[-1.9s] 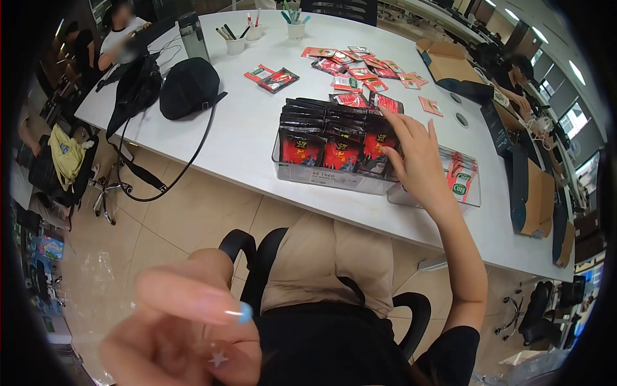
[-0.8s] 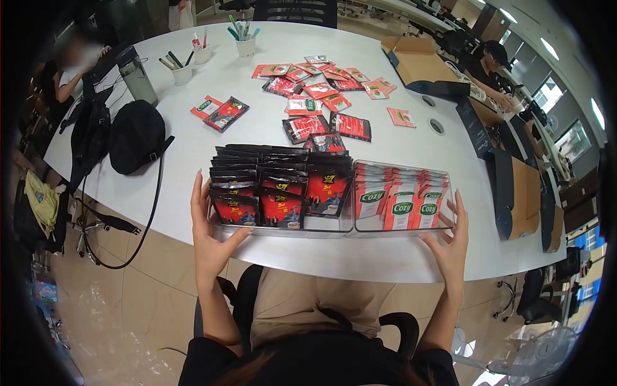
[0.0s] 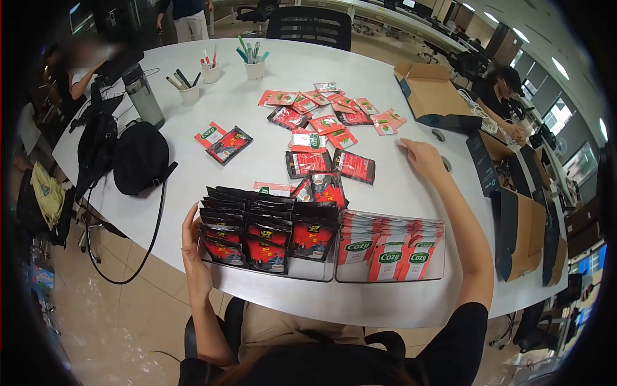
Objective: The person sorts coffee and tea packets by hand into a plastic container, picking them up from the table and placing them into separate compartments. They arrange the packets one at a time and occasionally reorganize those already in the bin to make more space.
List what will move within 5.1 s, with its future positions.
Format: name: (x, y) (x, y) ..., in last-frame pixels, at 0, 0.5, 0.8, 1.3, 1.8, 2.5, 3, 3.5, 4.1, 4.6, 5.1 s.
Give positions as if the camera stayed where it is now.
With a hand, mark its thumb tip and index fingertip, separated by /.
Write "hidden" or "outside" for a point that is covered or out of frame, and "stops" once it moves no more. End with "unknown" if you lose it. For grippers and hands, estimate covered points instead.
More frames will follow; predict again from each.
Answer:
bunch of pink Cozy tea packets: (404, 147) (382, 121) (382, 122) (395, 119) (394, 224) (326, 297) (304, 286) (308, 288) (311, 288) (322, 289) (339, 296)
pink Cozy tea packet: hidden hidden hidden hidden hidden (367, 286) (417, 252) (356, 251) (355, 258) stops
pink Cozy tea packet: hidden hidden hidden hidden hidden hidden hidden hidden hidden (358, 303) (413, 255)
left hand: (182, 248)/(195, 204) (186, 249)/(195, 205) (187, 249)/(196, 206) (192, 254)/(195, 208) (288, 317)/(270, 289) (319, 303)/(323, 284) (310, 293)/(315, 277) (314, 295)/(320, 280) (324, 298)/(321, 286) (320, 300)/(328, 288) (337, 304)/(341, 291)
right hand: (411, 152)/(403, 139) (384, 122)/(384, 111) (382, 134)/(384, 115) (397, 125)/(396, 115) (410, 237)/(402, 212) (381, 302)/(369, 287) (417, 273)/(429, 269) (360, 263)/(368, 238) (355, 270)/(374, 254) (378, 311)/(382, 303) (427, 267)/(434, 247)

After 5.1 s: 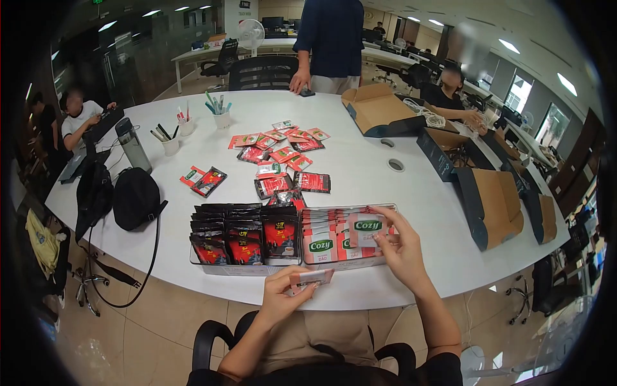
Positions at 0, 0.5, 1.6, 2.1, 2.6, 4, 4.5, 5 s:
bunch of pink Cozy tea packets: (312, 279) (309, 270) (321, 273) (366, 250) (379, 241) (382, 237) stops
pink Cozy tea packet: (367, 231) (363, 227) (351, 244) stops
left hand: (312, 286)/(312, 273) (308, 281)/(295, 255) (312, 279)/(309, 265) (330, 279)/(327, 265) (358, 274)/(351, 253) (349, 267)/(355, 248) (352, 277)/(361, 261) (294, 272)/(291, 257)
right hand: (379, 233)/(377, 214) (379, 227)/(381, 225) (353, 245)/(342, 208) (381, 252)/(372, 232) (388, 239)/(380, 221) (373, 262)/(380, 245) (373, 264)/(381, 249) (393, 259)/(393, 244)

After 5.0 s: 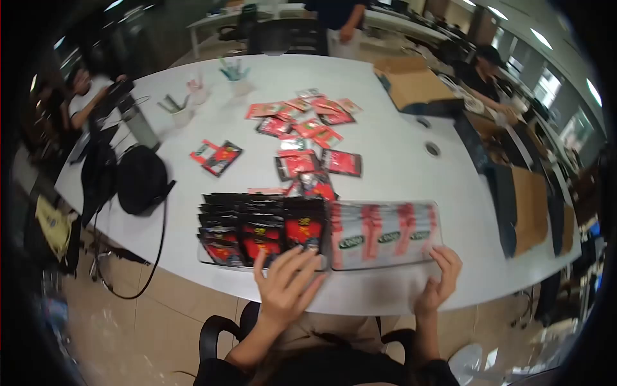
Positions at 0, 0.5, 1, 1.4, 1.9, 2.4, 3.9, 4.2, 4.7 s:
bunch of black-red coffee packets: (341, 162) (341, 162) (344, 165) (332, 166) (312, 166) (304, 166) (320, 144) (294, 183) (243, 254)
left hand: (318, 278)/(317, 264) (326, 276)/(317, 269) (322, 283)/(316, 270) outside/(139, 380) unknown
right hand: (431, 275)/(432, 253) (371, 179)/(369, 167) (344, 171)/(348, 152) (329, 170)/(340, 170) (315, 172)/(314, 144) (305, 178)/(298, 150) (324, 143)/(327, 131) (305, 175)/(303, 160) (249, 247)/(245, 209)

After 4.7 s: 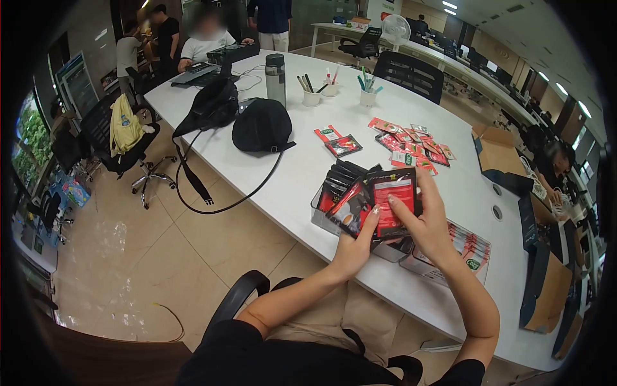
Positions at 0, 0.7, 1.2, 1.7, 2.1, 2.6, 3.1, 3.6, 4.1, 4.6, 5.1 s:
bunch of black-red coffee packets: (376, 204) (367, 246) (301, 240) (311, 241) (314, 238) (316, 237) (317, 237) (327, 235) (340, 246) (330, 245) (327, 257)
black-red coffee packet: hidden hidden (416, 212) (416, 209) (372, 213) (365, 218) (367, 215) stops
left hand: (375, 211)/(384, 206) (372, 247)/(377, 221) (307, 238)/(311, 205) (316, 236)/(329, 217) (320, 236)/(331, 220) (319, 234)/(334, 219) (319, 232)/(334, 220) (334, 236)/(337, 229) (347, 245)/(354, 230) (353, 252)/(358, 237) (354, 262)/(358, 250)
right hand: (392, 196)/(402, 170) (382, 220)/(386, 209) (427, 216)/(425, 182) (429, 211)/(417, 179) (379, 213)/(369, 187) (371, 218)/(359, 194) (363, 230)/(376, 165) (373, 205)/(384, 170) (374, 231)/(378, 221) (392, 274)/(383, 257) (373, 268)/(387, 263)

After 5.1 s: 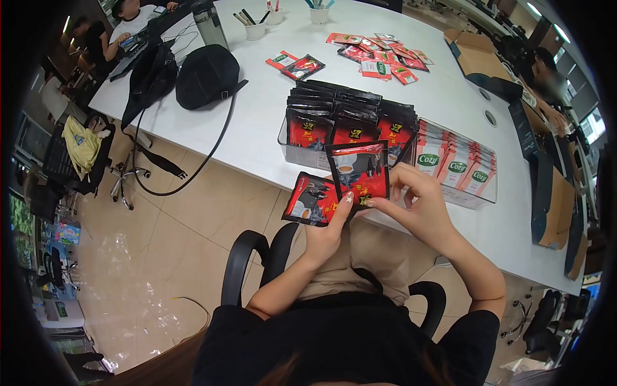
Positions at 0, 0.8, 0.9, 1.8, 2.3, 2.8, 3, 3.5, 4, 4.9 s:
bunch of black-red coffee packets: (313, 201) (318, 193) (319, 189) (360, 188) (356, 192) (419, 126) (414, 120) (393, 150) (395, 147) (379, 153)
black-red coffee packet: (361, 174) (392, 138) (390, 142) (391, 135) (391, 135) hidden hidden hidden hidden hidden
left hand: (347, 200)/(349, 183) (325, 184)/(328, 163) (324, 180)/(331, 160) (361, 189)/(351, 162) (352, 186)/(331, 143) (371, 181)/(376, 160) (368, 174)/(372, 156) (367, 175)/(373, 157) (368, 175)/(373, 155) (350, 314)/(398, 294)
right hand: (373, 203)/(388, 193) (393, 136)/(393, 105) (391, 148)/(389, 84) (394, 128)/(390, 79) (377, 194)/(366, 162) (421, 118)/(427, 92) (410, 115)/(415, 88) (388, 148)/(375, 80) (395, 144)/(387, 82) (473, 197)/(491, 181)

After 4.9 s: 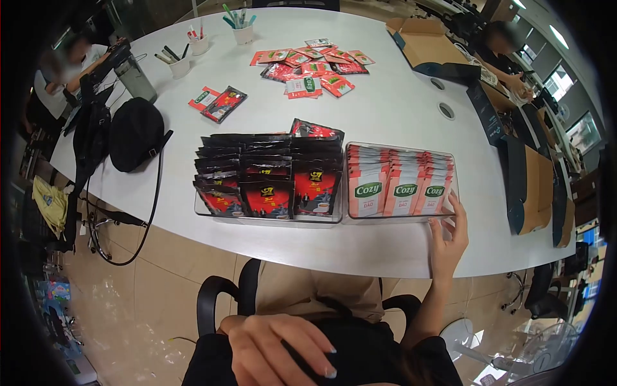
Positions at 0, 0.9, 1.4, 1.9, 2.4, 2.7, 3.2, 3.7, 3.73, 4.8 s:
bunch of red Cozy tea packets: (337, 86) (337, 86) (337, 86) (337, 86) (337, 86) (336, 85) (312, 69) (301, 74) (300, 73) (333, 59)
left hand: outside outside outside/(259, 385) (340, 232)/(344, 218) (336, 229)/(338, 215) (335, 229)/(336, 214) (335, 230)/(336, 216) (335, 231)/(335, 216) (335, 231)/(335, 216) (323, 245)/(322, 228)
right hand: (430, 218)/(451, 197) (429, 218)/(450, 195) (430, 219)/(449, 197) (431, 224)/(440, 205) (394, 97)/(406, 101) (336, 88)/(354, 86) (322, 71)/(323, 60) (295, 85)/(301, 79) (297, 80)/(303, 73) (338, 72)/(335, 62)

